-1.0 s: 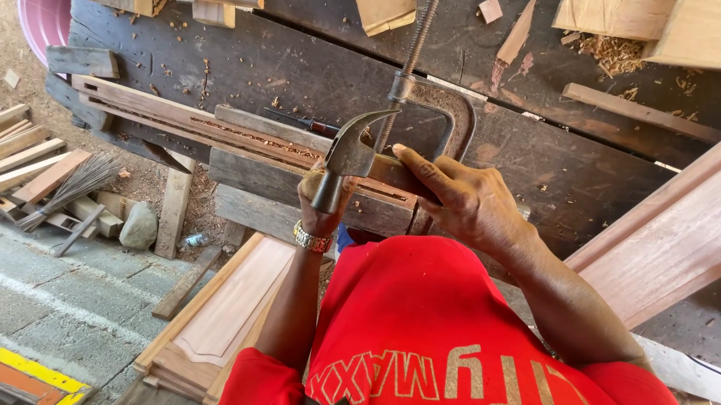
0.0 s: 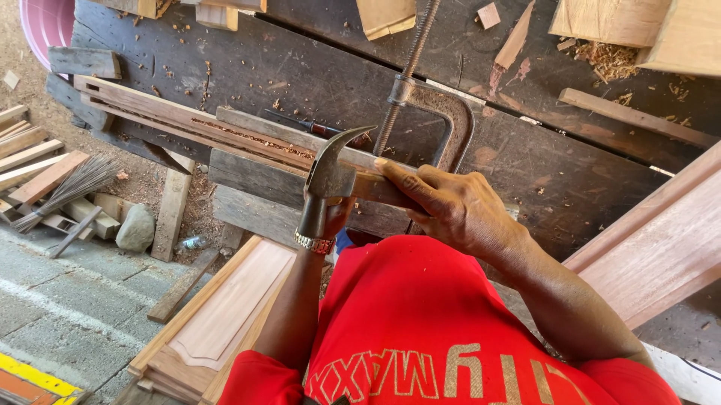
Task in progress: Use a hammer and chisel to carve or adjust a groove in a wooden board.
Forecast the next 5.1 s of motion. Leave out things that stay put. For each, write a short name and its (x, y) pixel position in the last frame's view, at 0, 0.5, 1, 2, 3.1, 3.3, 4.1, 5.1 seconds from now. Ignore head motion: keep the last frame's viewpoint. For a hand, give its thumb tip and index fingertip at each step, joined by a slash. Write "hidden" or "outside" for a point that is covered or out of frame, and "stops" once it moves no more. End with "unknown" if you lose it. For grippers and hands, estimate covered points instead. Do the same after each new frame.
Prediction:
claw hammer: (363, 186) (355, 199) (347, 207) (356, 208) (378, 183) (372, 185) (357, 209) (385, 180)
left hand: (356, 191)/(337, 176) (362, 184)/(356, 182) (356, 186)/(350, 195) (340, 187)/(340, 185) (362, 185)/(356, 183) (359, 188)/(336, 176) (371, 193)/(363, 179) (341, 178)/(339, 165)
right hand: (410, 215)/(384, 160) (405, 218)/(371, 172) (410, 209)/(364, 175) (408, 213)/(372, 180) (421, 210)/(400, 156) (418, 212)/(395, 160) (411, 221)/(377, 177) (424, 209)/(407, 154)

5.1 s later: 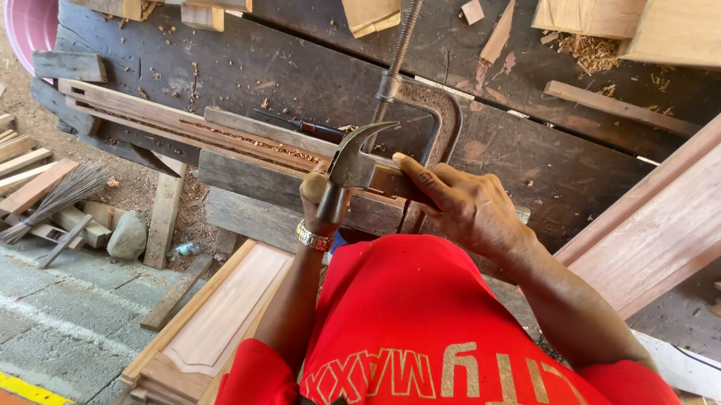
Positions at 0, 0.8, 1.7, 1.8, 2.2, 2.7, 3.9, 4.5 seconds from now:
claw hammer: (380, 178) (356, 196) (373, 191) (381, 181) (372, 207) (367, 233) (388, 208) (491, 204)
wooden-handled chisel: (324, 189) hidden (303, 185) (312, 187) hidden hidden (340, 207) (431, 184)
left hand: (334, 177)/(333, 164) (360, 190)/(351, 186) (339, 182)/(337, 170) (328, 178)/(332, 166) (344, 190)/(347, 178) (357, 189)/(355, 172) (368, 211)/(352, 185) (446, 210)/(471, 195)
right hand: (418, 206)/(401, 152) (406, 223)/(377, 169) (417, 220)/(392, 162) (426, 213)/(403, 156) (421, 219)/(396, 171) (407, 220)/(382, 192) (416, 233)/(408, 189) (481, 223)/(506, 203)

